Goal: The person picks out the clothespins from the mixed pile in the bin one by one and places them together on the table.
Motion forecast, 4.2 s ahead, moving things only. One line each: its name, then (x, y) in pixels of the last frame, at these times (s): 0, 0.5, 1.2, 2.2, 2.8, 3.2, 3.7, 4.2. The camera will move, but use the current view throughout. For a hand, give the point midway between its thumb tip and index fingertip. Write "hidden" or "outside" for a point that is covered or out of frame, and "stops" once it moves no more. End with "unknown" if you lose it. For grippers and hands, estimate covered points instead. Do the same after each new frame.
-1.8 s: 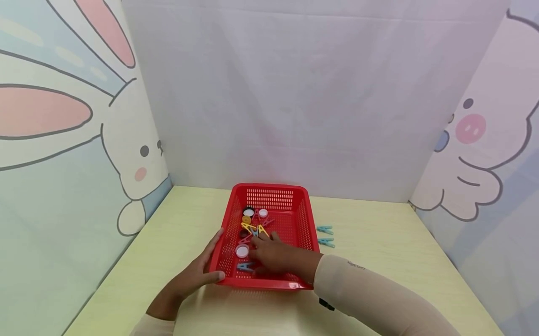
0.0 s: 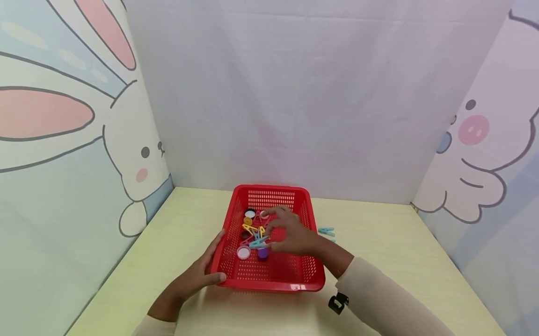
light blue clothespin: (259, 243) (282, 239) (317, 238) (332, 246) (333, 251) (331, 255) stops
right hand: (267, 249) (289, 247) (323, 244) (343, 252) (340, 257) (339, 260) stops

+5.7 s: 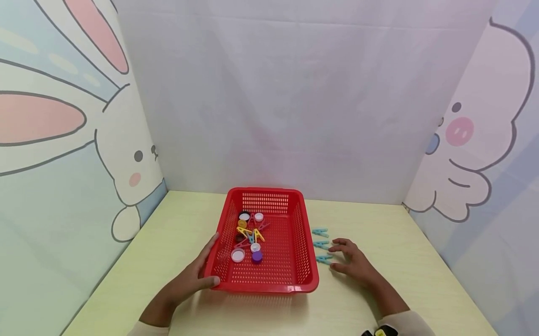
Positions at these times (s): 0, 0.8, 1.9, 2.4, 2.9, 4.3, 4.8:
right hand: (330, 262) (333, 254) (305, 224) (280, 213) (270, 213) (251, 215) (251, 230)

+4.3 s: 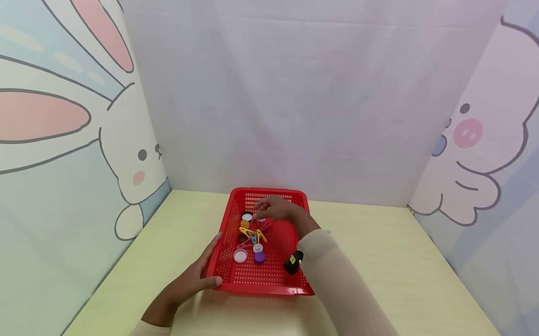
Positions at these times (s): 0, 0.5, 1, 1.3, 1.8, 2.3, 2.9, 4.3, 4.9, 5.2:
light blue clothespin: (254, 239) (254, 239) (254, 239) (254, 239) (253, 238) (256, 240) (257, 241) (259, 238) (260, 221) (268, 213)
right hand: (253, 216) (254, 231) (254, 238) (253, 241) (253, 243) (254, 240) (256, 238) (261, 239) (263, 223) (271, 216)

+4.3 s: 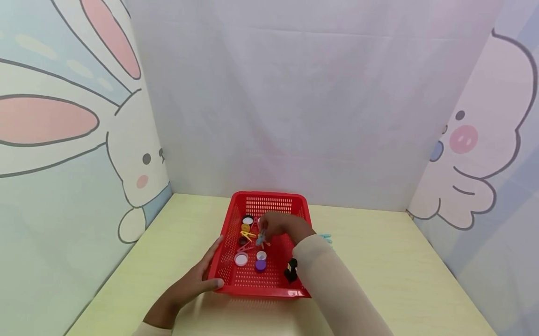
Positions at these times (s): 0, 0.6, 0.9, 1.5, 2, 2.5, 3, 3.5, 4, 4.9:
light blue clothespin: (260, 240) (262, 223) (269, 215) (297, 214) (319, 220) (332, 225) (339, 230) (340, 234) stops
right hand: (262, 242) (264, 226) (272, 218) (300, 217) (324, 223) (337, 229) (345, 234) (346, 238) (346, 241) (347, 243)

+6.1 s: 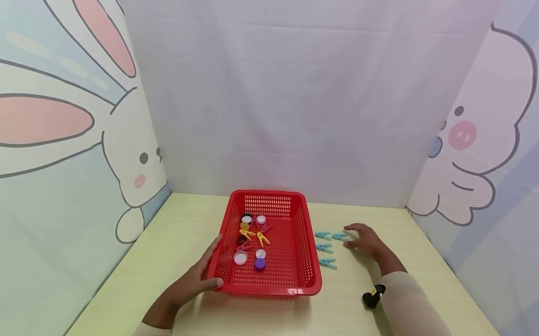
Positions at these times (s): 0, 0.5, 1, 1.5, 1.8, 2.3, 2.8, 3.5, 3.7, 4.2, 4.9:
right hand: (347, 239) (346, 234) (332, 219) (314, 210) (301, 211) (284, 217) (272, 227) (264, 237) (263, 239) (265, 243) (273, 231)

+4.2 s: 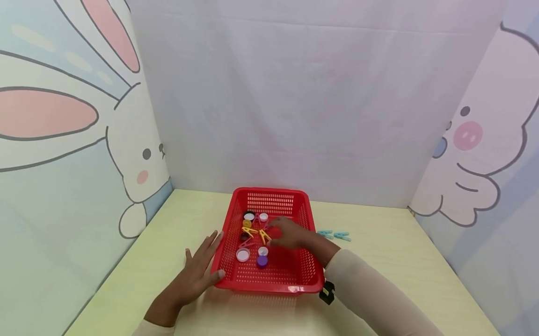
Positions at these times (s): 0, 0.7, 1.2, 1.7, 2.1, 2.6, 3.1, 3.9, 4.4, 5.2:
yellow clothespin: (264, 236) (264, 236) (264, 236) (264, 236) (264, 236) (264, 236) (264, 236) (264, 236) (262, 231) (258, 224)
right hand: (267, 241) (276, 229) (264, 206) (263, 213) (267, 226) (268, 240) (262, 241) (268, 243) unknown

